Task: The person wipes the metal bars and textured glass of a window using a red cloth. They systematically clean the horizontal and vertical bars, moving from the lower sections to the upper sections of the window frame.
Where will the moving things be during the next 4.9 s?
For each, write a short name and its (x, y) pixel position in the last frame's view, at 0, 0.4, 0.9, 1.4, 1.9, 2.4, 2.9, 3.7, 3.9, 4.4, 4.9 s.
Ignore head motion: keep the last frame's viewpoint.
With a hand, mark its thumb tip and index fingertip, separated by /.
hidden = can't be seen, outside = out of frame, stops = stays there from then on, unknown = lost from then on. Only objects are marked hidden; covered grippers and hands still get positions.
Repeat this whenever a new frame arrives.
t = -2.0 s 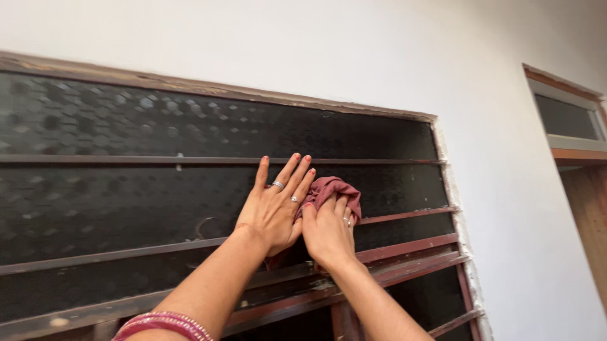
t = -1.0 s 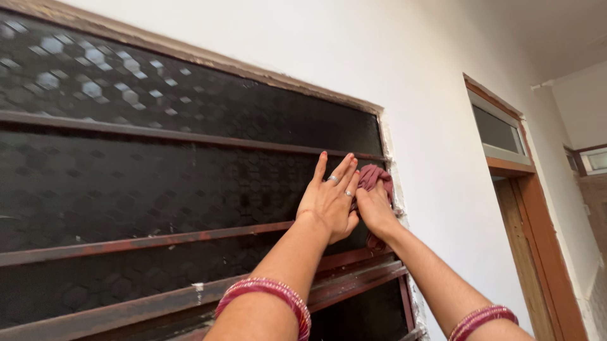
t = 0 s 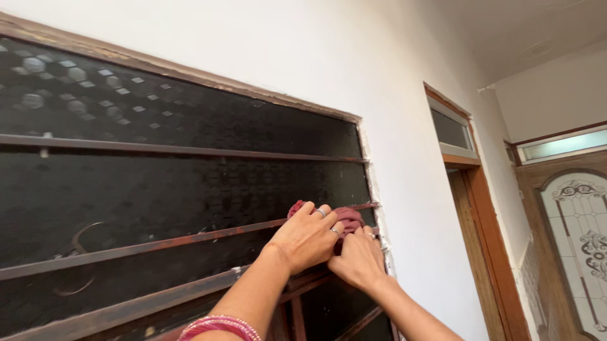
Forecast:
red cloth: (341, 222) (333, 236) (334, 237) (346, 232) (270, 234) (193, 256) (228, 256) outside outside outside hidden
left hand: (330, 241)/(330, 233) (332, 239)/(346, 206) (364, 227)/(366, 205) (342, 237)/(348, 211) (239, 255)/(257, 219) (143, 295)/(181, 240) (213, 281)/(234, 231) outside outside outside unknown
right hand: (334, 255)/(344, 248) (336, 234)/(328, 231) (365, 230)/(359, 224) (348, 237)/(349, 234) (253, 248)/(271, 232) (168, 283)/(206, 243) (226, 269)/(249, 247) outside outside/(4, 312) outside unknown

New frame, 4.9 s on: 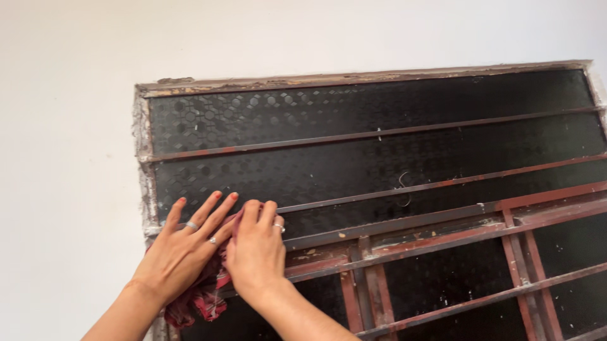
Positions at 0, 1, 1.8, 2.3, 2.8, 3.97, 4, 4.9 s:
red cloth: (216, 272) (246, 283) (225, 285) (313, 271) (274, 285) (243, 283) (250, 281) (203, 279)
left hand: (209, 241)/(242, 207) (216, 296)/(231, 270) (206, 297)/(198, 281) (311, 279)/(298, 260) (249, 296)/(257, 273) (292, 277)/(296, 268) (300, 275)/(305, 266) (191, 302)/(193, 281)
right hand: (233, 241)/(248, 211) (274, 296)/(281, 277) (254, 304)/(242, 285) (348, 282)/(338, 268) (294, 299)/(287, 272) (316, 277)/(306, 263) (324, 275)/(314, 261) (216, 303)/(203, 279)

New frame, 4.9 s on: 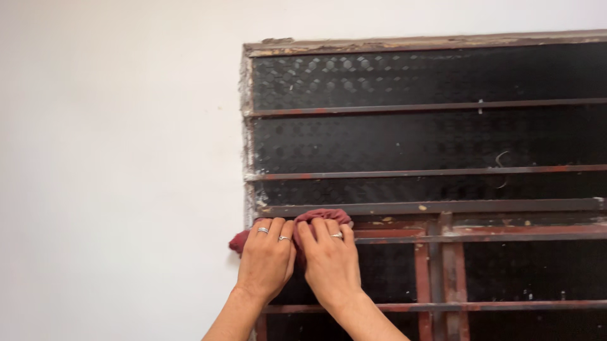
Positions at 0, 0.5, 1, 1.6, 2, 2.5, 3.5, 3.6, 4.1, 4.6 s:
red cloth: (300, 227) (320, 236) (400, 235) (288, 227) (298, 234) (375, 242) (532, 246) (563, 249) outside (515, 239)
left hand: (289, 244)/(291, 227) (365, 237)/(360, 229) (380, 235)/(384, 220) (264, 244)/(270, 224) (283, 252)/(283, 218) (354, 254)/(364, 222) (521, 247)/(519, 217) (550, 246)/(547, 218) (603, 251)/(597, 227) (491, 244)/(493, 218)
right hand: (310, 249)/(301, 227) (374, 244)/(373, 224) (408, 243)/(405, 215) (288, 261)/(286, 236) (316, 259)/(305, 236) (397, 247)/(389, 231) (548, 251)/(544, 221) (576, 249)/(572, 221) outside (524, 246)/(523, 216)

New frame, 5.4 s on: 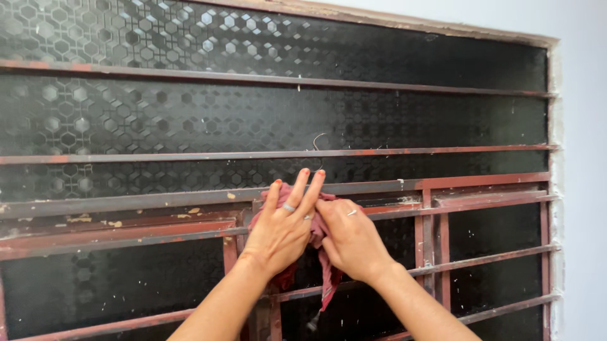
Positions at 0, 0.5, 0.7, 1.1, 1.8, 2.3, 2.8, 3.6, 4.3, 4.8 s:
red cloth: (316, 230) (347, 227) (387, 223) (399, 217) (309, 236) (237, 246) (238, 273) (223, 275) (218, 292) (202, 281)
left hand: (306, 227)/(309, 192) (340, 225)/(349, 192) (376, 221)/(383, 192) (397, 217)/(400, 189) (292, 234)/(301, 202) (229, 259)/(231, 211) (233, 331)/(237, 286) (217, 327)/(218, 296) (209, 278)/(201, 202) (207, 262)/(183, 180)
right hand: (327, 236)/(317, 205) (360, 230)/(353, 200) (396, 224)/(388, 196) (407, 221)/(404, 195) (322, 241)/(315, 214) (244, 250)/(237, 222) (250, 301)/(247, 287) (233, 308)/(222, 273) (245, 300)/(229, 268) (212, 250)/(209, 223)

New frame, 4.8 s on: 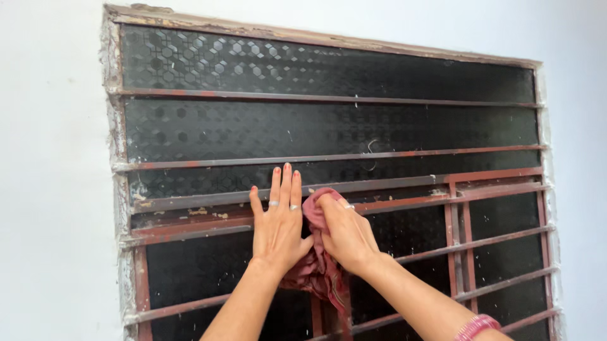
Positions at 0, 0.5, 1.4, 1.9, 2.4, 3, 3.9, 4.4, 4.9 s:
left hand: (311, 238)/(295, 175) (309, 230)/(299, 179) (308, 236)/(298, 188) (305, 228)/(306, 174) (311, 225)/(301, 171) (310, 224)/(309, 171) (312, 223)/(306, 173) (308, 225)/(304, 178) (312, 227)/(308, 174)
right hand: (323, 227)/(319, 206) (309, 216)/(317, 208) (324, 216)/(322, 209) (320, 227)/(328, 212) (318, 232)/(321, 217) (320, 224)/(319, 214) (323, 212)/(337, 206) (310, 204)/(317, 199) (325, 217)/(323, 209)

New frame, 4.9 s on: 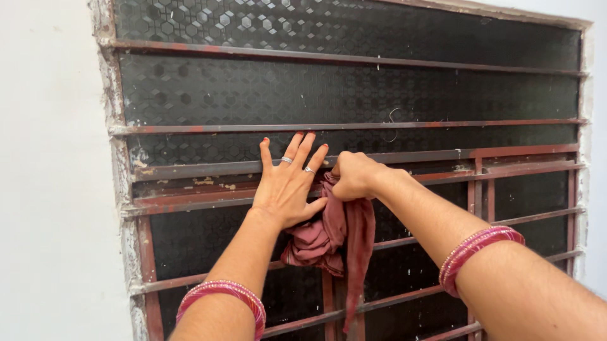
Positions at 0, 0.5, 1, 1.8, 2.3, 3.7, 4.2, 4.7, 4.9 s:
red cloth: (332, 227) (328, 232) (328, 231) (334, 284) (318, 290) (363, 256) (387, 264) (485, 266) (486, 278)
left hand: (326, 202)/(323, 146) (325, 206)/(324, 143) (318, 229)/(308, 160) (316, 251)/(323, 166) (310, 257)/(340, 188) (349, 241)/(356, 176) (373, 246)/(371, 182) (484, 251)/(471, 182) (472, 248)/(472, 189)
right hand: (340, 192)/(338, 184) (335, 187)/(335, 179) (331, 225)/(333, 179) (343, 241)/(339, 213) (316, 230)/(326, 205) (365, 202)/(372, 183) (375, 221)/(370, 205) (466, 204)/(463, 186) (461, 209)/(463, 193)

